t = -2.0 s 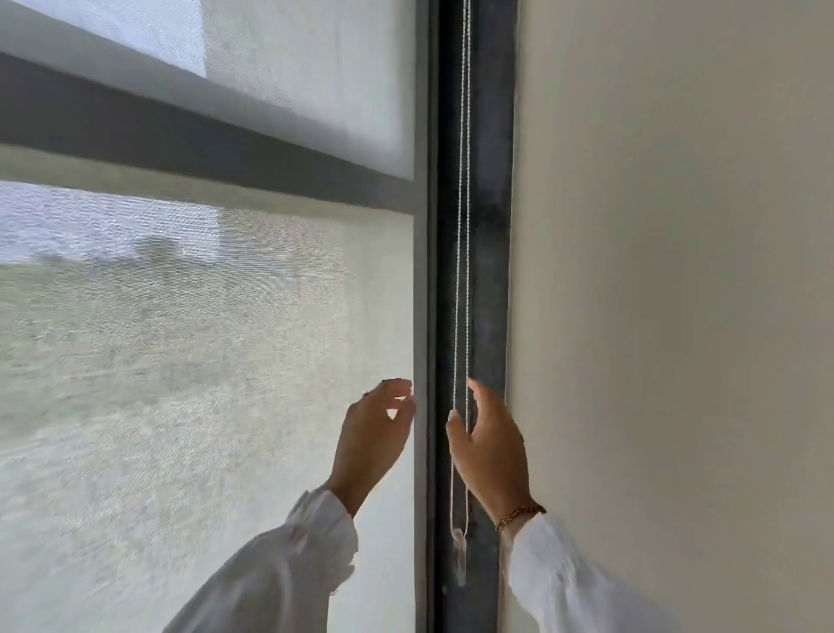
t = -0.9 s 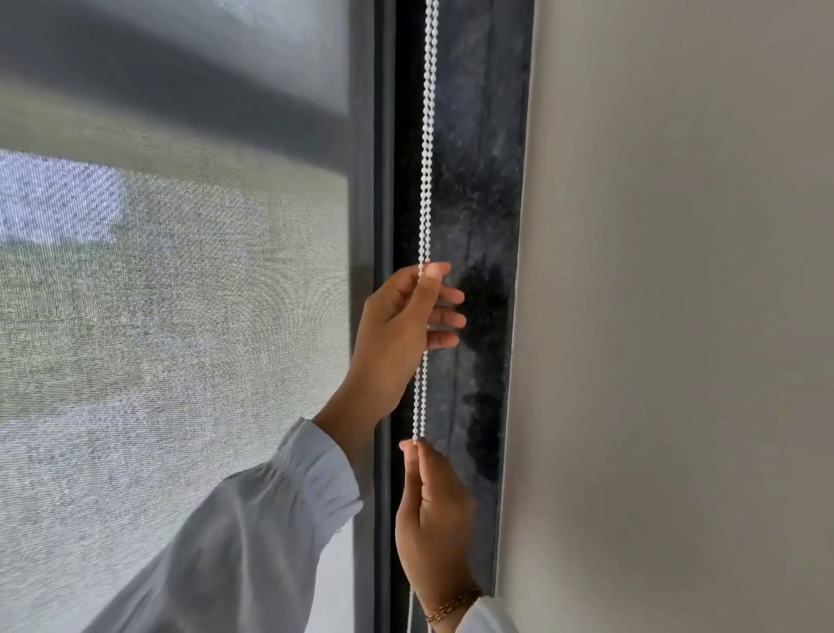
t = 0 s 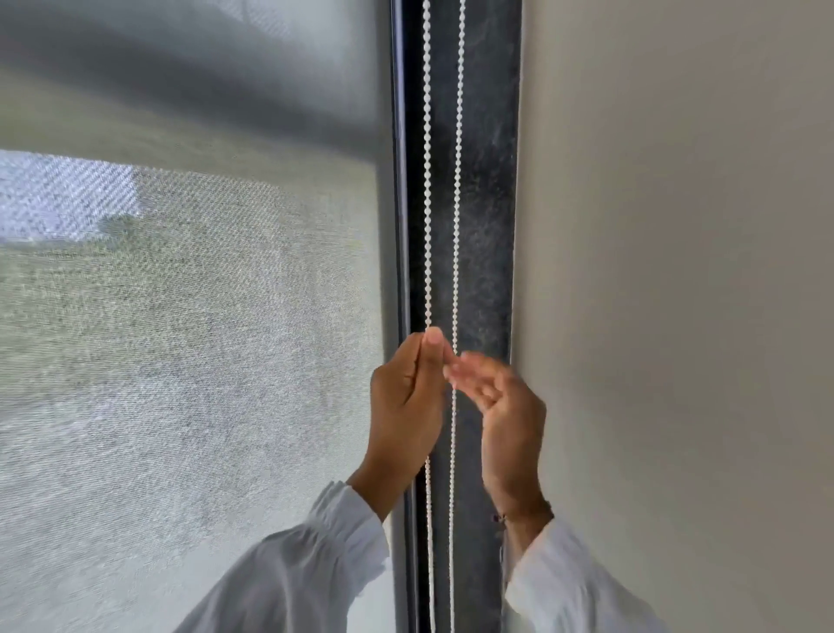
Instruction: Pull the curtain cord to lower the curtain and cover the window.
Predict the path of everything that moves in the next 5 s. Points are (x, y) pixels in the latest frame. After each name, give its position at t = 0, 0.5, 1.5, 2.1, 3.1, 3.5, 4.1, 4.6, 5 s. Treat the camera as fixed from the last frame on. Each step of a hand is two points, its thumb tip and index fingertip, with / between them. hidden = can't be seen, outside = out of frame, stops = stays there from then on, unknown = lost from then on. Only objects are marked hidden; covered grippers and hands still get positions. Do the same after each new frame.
white beaded blind cord: (433, 326) (554, 297) hidden hidden hidden hidden outside (764, 279) outside
grey fabric roller blind: (193, 313) (118, 334) hidden hidden hidden hidden hidden hidden hidden
left hand: (437, 332)/(457, 368) (551, 363)/(562, 418) unknown
right hand: (496, 368)/(459, 355) (525, 118)/(496, 99) unknown

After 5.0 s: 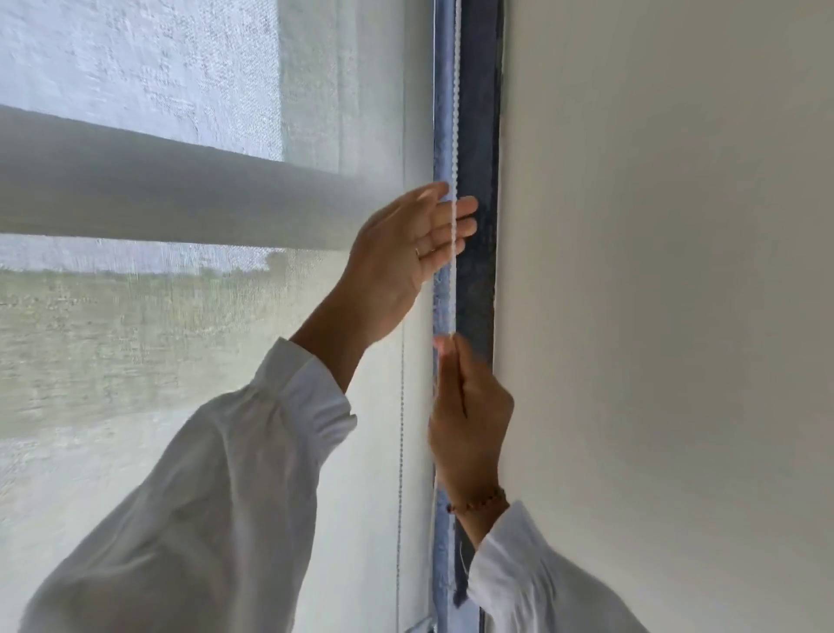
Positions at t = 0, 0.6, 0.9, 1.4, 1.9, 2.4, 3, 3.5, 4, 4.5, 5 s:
white beaded blind cord: (453, 313) (450, 331) (443, 336) (468, 355) (491, 341) (494, 347) (491, 344) (486, 335) (483, 336) (509, 318) (543, 339)
grey fabric roller blind: (212, 307) (218, 320) (220, 321) (227, 339) (251, 302) (244, 291) (221, 246) (216, 217) (206, 188) (201, 142) (189, 67)
left hand: (430, 193)/(455, 189) (438, 204)/(465, 232) (444, 357)/(464, 389) (470, 435)/(489, 478) (453, 226)/(497, 233) (491, 193)/(507, 240) (497, 426)/(504, 474) (448, 266)/(500, 272) (487, 131)/(516, 174) (514, 310)/(535, 362) (540, 468)/(559, 527)
right hand: (449, 342)/(428, 363) (437, 356)/(401, 370) (501, 267)/(454, 267) (484, 224)/(460, 251) (489, 364)/(465, 384) (482, 370)/(443, 391) (502, 228)/(478, 230) (505, 277)/(478, 289) (474, 371)/(452, 370) (553, 241)/(513, 241) (537, 165)/(502, 197)

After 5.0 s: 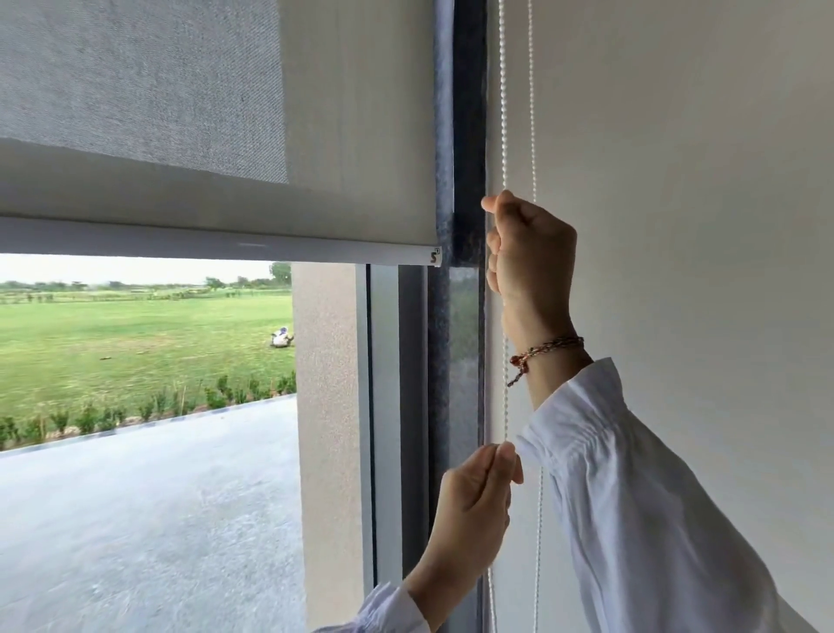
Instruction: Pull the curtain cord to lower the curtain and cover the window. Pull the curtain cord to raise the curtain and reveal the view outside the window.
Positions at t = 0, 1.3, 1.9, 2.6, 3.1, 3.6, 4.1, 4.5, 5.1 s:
white beaded blind cord: (507, 339) (486, 325) (484, 327) (487, 329) (485, 340) (486, 332) (481, 350) (430, 331) (430, 331)
grey fabric roller blind: (219, 133) (171, 96) (171, 96) (171, 96) (187, 107) (199, 125) stops
left hand: (508, 449)/(522, 495) (498, 458)/(502, 494) (490, 454)/(499, 500) (495, 450)/(504, 496) (490, 465)/(499, 505) (489, 462)/(498, 503) (480, 457)/(497, 491) (424, 440)/(434, 409) unknown
right hand: (500, 195)/(471, 222) (495, 198)/(471, 200) (489, 196)/(463, 196) (497, 196)/(470, 195) (490, 226)/(464, 224) (483, 219)/(461, 212) (479, 265)/(463, 253) (429, 314)/(450, 291) outside

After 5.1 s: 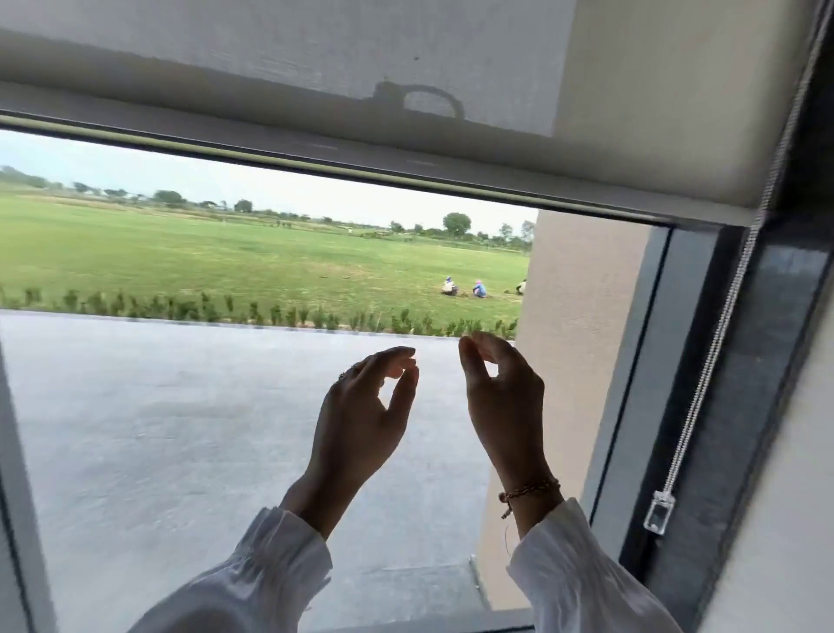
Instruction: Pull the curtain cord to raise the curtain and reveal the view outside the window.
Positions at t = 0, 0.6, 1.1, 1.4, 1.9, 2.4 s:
right hand: (463, 338)/(467, 331) outside unknown

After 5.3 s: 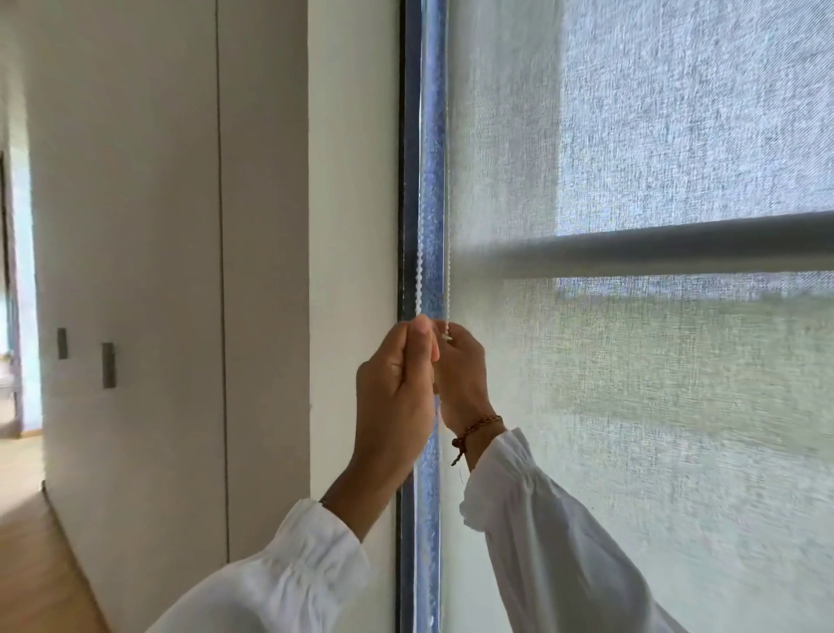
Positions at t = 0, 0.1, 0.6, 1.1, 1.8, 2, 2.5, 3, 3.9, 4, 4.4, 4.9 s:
white beaded blind cord: (422, 317) (419, 319) (446, 328) (495, 362) (502, 355) (508, 396) (504, 352) (468, 375) (441, 357) (444, 350) (422, 347) (422, 342)
grey fabric roller blind: (641, 313) (633, 316) (663, 336) (754, 378) (774, 398) (764, 407) (697, 368) (659, 377) (541, 359) (536, 348) stops
left hand: (422, 319)/(439, 367) (399, 318)/(414, 360) (429, 305)/(432, 293) (492, 154)/(519, 166) (516, 350)/(540, 375) (527, 465)/(533, 487) (447, 385)/(498, 404) (457, 230)/(477, 262) (434, 397)/(440, 444) (406, 354)/(442, 393) (398, 204)/(421, 221) (415, 339)/(411, 373)
right hand: (426, 322)/(417, 333) (435, 315)/(424, 323) (461, 321)/(438, 351) (497, 418)/(483, 459) (574, 336)/(534, 340) (542, 281)/(521, 278) (505, 308)/(476, 331) (458, 427)/(435, 437) (436, 232)/(408, 257) (442, 249)/(415, 273) (404, 416)/(387, 422) (469, 301)/(436, 308)

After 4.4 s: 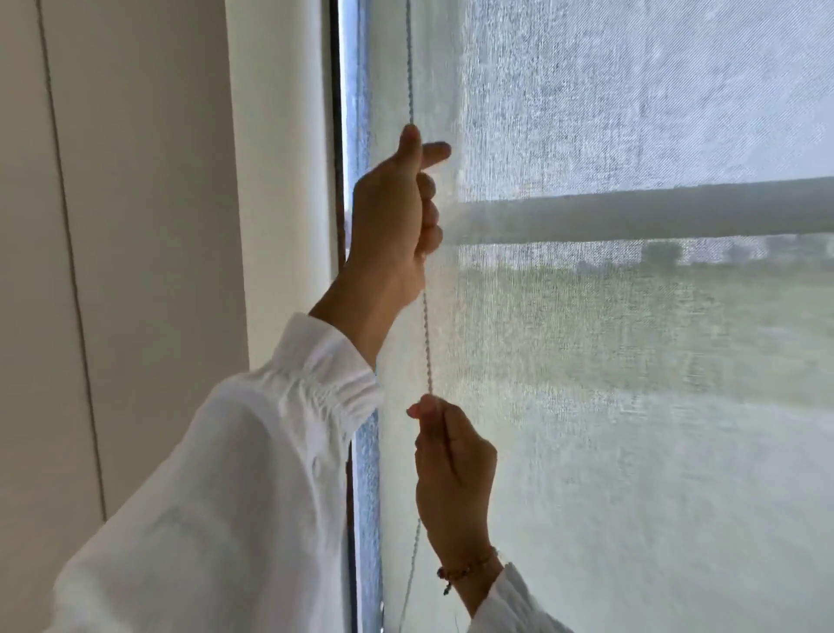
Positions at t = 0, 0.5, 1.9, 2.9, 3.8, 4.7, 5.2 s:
white beaded blind cord: (426, 320) (427, 313) (416, 340) (416, 291) (404, 307) (444, 293) (399, 284)
grey fabric roller blind: (606, 313) (604, 312) (611, 279) (598, 198) (594, 151) (607, 133) (609, 118)
left hand: (413, 129)/(447, 155) (431, 309)/(448, 352) (403, 191)/(434, 238) (372, 260)/(433, 260) (416, 333)/(424, 375) (392, 248)/(468, 263) (390, 101)/(422, 117)
right hand: (430, 405)/(403, 416) (490, 262)/(439, 272) (444, 311)/(428, 290) (411, 278)/(381, 285) (449, 250)/(420, 249) (445, 237)/(430, 204) (399, 338)/(387, 299)

